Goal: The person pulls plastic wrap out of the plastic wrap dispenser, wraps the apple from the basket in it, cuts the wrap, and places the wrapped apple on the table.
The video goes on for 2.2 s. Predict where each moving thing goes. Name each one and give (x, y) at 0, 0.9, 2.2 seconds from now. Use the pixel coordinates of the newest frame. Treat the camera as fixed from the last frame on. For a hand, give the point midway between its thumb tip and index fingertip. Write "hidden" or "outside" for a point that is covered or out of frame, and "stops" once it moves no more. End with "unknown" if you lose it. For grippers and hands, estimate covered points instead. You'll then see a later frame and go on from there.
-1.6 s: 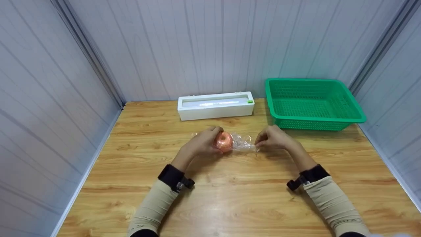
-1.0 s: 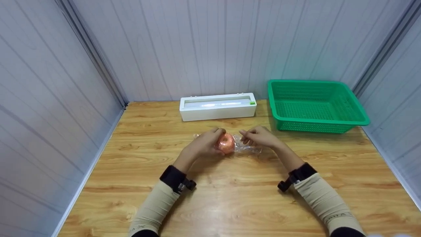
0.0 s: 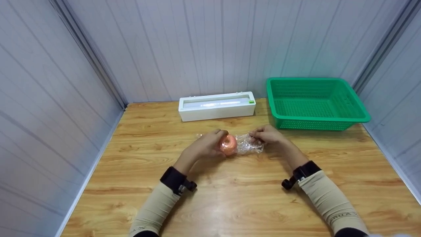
red apple: (228, 145) (227, 148) (237, 125)
clear plastic wrap sheet: (239, 144) (226, 148) (223, 118)
left hand: (224, 144) (223, 148) (206, 110)
right hand: (248, 134) (227, 146) (238, 124)

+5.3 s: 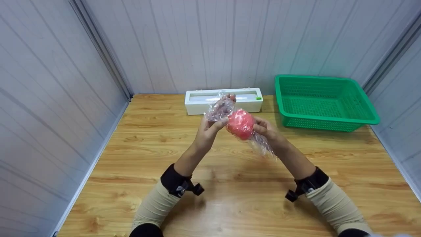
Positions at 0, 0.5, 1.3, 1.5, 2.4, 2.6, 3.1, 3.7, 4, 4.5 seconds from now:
red apple: (240, 124) (243, 124) (247, 125) (247, 127) (242, 115) (240, 115) (237, 119) (238, 122) (237, 122) (245, 115)
clear plastic wrap sheet: (238, 123) (243, 125) (252, 126) (253, 127) (253, 114) (252, 115) (249, 122) (250, 125) (249, 126) (257, 109)
left hand: (225, 106) (235, 113) (240, 119) (238, 118) (232, 110) (226, 107) (231, 109) (235, 114) (233, 113) (231, 109)
right hand: (244, 122) (246, 120) (250, 117) (249, 116) (246, 117) (245, 118) (238, 123) (237, 126) (237, 126) (250, 114)

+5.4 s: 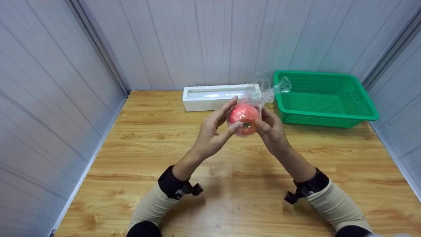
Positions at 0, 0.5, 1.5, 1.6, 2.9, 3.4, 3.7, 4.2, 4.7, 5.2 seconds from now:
clear plastic wrap sheet: (253, 107) (249, 105) (234, 104) (232, 105) (240, 110) (239, 111) (238, 115) (241, 117) stops
left hand: (235, 111) (236, 112) (226, 108) (223, 108) (236, 113) (228, 109) (232, 111) (239, 115) stops
right hand: (252, 110) (254, 110) (246, 114) (245, 115) (244, 116) (247, 114) (243, 117) (245, 116) (245, 114) (251, 109)

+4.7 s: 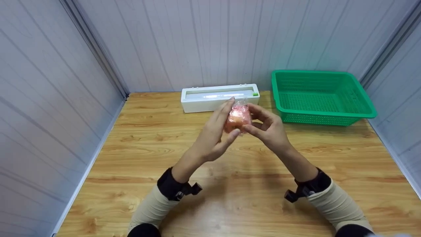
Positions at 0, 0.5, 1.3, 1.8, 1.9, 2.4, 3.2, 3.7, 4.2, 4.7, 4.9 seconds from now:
right hand: (242, 114) (248, 109) (244, 114) (241, 117) (240, 117) (240, 119) (247, 113) (251, 111) (251, 114) (246, 114) (245, 114)

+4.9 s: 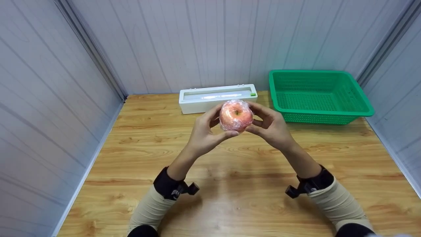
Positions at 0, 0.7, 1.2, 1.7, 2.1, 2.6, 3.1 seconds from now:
red apple: (236, 116) (235, 118) (232, 125) (229, 130) (228, 135) (228, 141) (228, 143)
clear plastic wrap sheet: (236, 115) (235, 118) (232, 125) (229, 130) (228, 135) (228, 141) (228, 143)
left hand: (231, 116) (228, 116) (226, 124) (224, 128) (223, 134) (222, 140) (222, 143)
right hand: (242, 114) (240, 115) (237, 122) (234, 127) (233, 133) (232, 138) (232, 140)

